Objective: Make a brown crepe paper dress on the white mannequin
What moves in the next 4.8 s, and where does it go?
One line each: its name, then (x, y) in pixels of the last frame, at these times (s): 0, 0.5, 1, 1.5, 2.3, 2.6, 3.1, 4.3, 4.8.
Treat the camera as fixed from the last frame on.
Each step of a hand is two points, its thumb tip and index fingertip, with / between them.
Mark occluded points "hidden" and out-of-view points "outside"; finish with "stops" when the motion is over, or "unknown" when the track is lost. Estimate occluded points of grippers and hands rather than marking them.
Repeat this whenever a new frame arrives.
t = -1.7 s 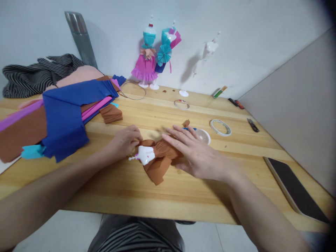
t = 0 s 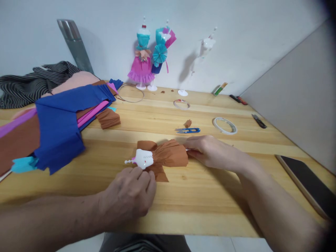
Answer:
white mannequin with brown paper skirt: (162, 155) (163, 154) (162, 154) (156, 158) (155, 157) (155, 154) (156, 153) (158, 153) (161, 153)
brown crepe paper bodice piece: (156, 171) (152, 168) (148, 167) (147, 169) (146, 173) (149, 163) (150, 160) (152, 159) (149, 146)
left hand: (147, 181)/(152, 175) (150, 166)/(148, 173) (151, 159)/(144, 169) (149, 160)/(142, 170) (140, 174)/(144, 173) (148, 167)/(145, 167) (149, 158)/(141, 160) (154, 174)/(156, 163) (151, 172)/(151, 165)
right hand: (188, 151)/(177, 154) (189, 152)/(178, 154) (191, 156)/(176, 152) (155, 169)/(150, 159) (158, 161)/(152, 162) (158, 159)/(153, 161) (170, 163)/(158, 163) (163, 153)/(156, 150) (148, 147)/(142, 146)

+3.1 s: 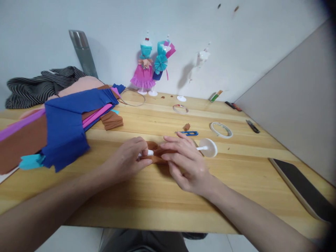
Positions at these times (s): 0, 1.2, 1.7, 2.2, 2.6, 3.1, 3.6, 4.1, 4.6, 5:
brown crepe paper bodice piece: (153, 158) (154, 158) (151, 146) (151, 146) (151, 146) (151, 145) (149, 144) (151, 146) stops
left hand: (151, 158)/(144, 159) (156, 171)/(158, 162) (153, 170)/(153, 164) unknown
right hand: (171, 161)/(160, 161) (165, 152)/(158, 149) (150, 147)/(144, 147) (151, 147)/(149, 148) (148, 147)/(148, 149) (155, 147)/(151, 151) (158, 147)/(157, 155) (160, 150)/(156, 155) (158, 146)/(159, 152) (158, 143)/(155, 147)

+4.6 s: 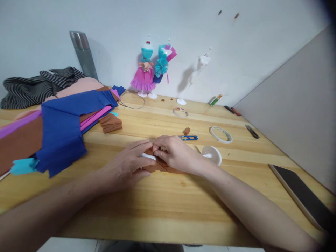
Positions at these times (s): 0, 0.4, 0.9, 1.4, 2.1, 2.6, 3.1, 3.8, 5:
brown crepe paper bodice piece: (150, 152) (151, 152) (150, 149) (150, 150) (153, 149) (152, 150) (152, 151) (153, 162) (157, 152)
left hand: (147, 168)/(155, 166) (145, 169)/(158, 145) (145, 164)/(150, 135) (145, 166)/(150, 138) (147, 167)/(149, 161) (148, 165)/(149, 160) (149, 162)/(150, 158) (148, 160)/(151, 155) (152, 170)/(159, 164)
right hand: (157, 151)/(158, 157) (157, 148)/(155, 152) (158, 149)/(157, 154) (158, 150)/(156, 155) (158, 145)/(157, 150) (158, 147)/(157, 153) (158, 157)/(158, 157) (164, 158)/(159, 157) (164, 152)/(159, 158)

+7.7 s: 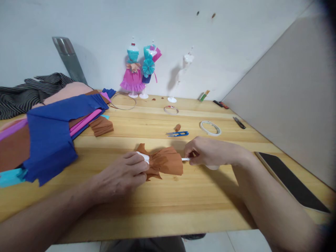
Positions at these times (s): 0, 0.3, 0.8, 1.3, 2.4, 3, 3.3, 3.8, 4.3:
left hand: (146, 177)/(142, 184) (145, 176)/(140, 184) (147, 183)/(143, 184) (146, 186)/(142, 183) (144, 178)/(146, 179) (143, 182)/(146, 186) (143, 180)/(147, 186) (142, 180)/(139, 184) (141, 177)/(141, 185)
right hand: (192, 161)/(191, 164) (192, 162)/(193, 165) (187, 155)/(187, 157) (157, 149)/(155, 154) (191, 158)/(185, 161) (184, 161)/(187, 167) (185, 161)/(187, 166) (185, 157)/(191, 164) (186, 161)/(188, 168)

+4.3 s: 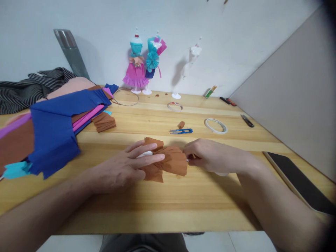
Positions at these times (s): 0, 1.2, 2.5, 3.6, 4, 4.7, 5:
white mannequin with brown paper skirt: (165, 158) (162, 160) (156, 159) (150, 158) (151, 156) stops
brown crepe paper bodice piece: (153, 170) (153, 147) (149, 147) (144, 163) (145, 161) (147, 164) (148, 161)
left hand: (143, 174)/(142, 182) (141, 160)/(145, 166) (138, 156)/(142, 161) (131, 159)/(143, 166) (132, 156)/(141, 160) (133, 167)/(146, 168) (132, 164)/(142, 167)
right hand: (189, 159)/(192, 166) (191, 160)/(194, 166) (160, 163)/(157, 162) (154, 159)/(154, 165) (153, 157)/(154, 160) (154, 155)/(154, 158) (152, 154)/(153, 157)

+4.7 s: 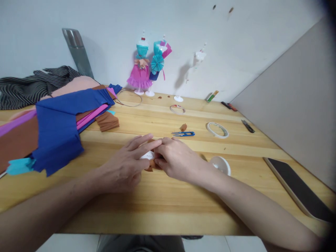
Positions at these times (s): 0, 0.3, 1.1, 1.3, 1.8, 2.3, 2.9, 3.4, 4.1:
white mannequin with brown paper skirt: (154, 157) (155, 156) (156, 158) (165, 161) stops
brown crepe paper bodice piece: (151, 165) (152, 162) (154, 166) (158, 150) (158, 149) (157, 149) (154, 147) stops
left hand: (137, 167)/(149, 169) (136, 164)/(145, 168) (143, 169)/(154, 165) (144, 167)/(152, 166) (146, 166)/(153, 166) stops
right hand: (157, 156)/(157, 159) (156, 155)/(157, 158) (159, 159)/(159, 161) (166, 144)/(160, 144) (166, 146)/(156, 145) (165, 143)/(158, 150) (163, 148)/(157, 154) (163, 153)/(156, 160) (166, 153)/(153, 160)

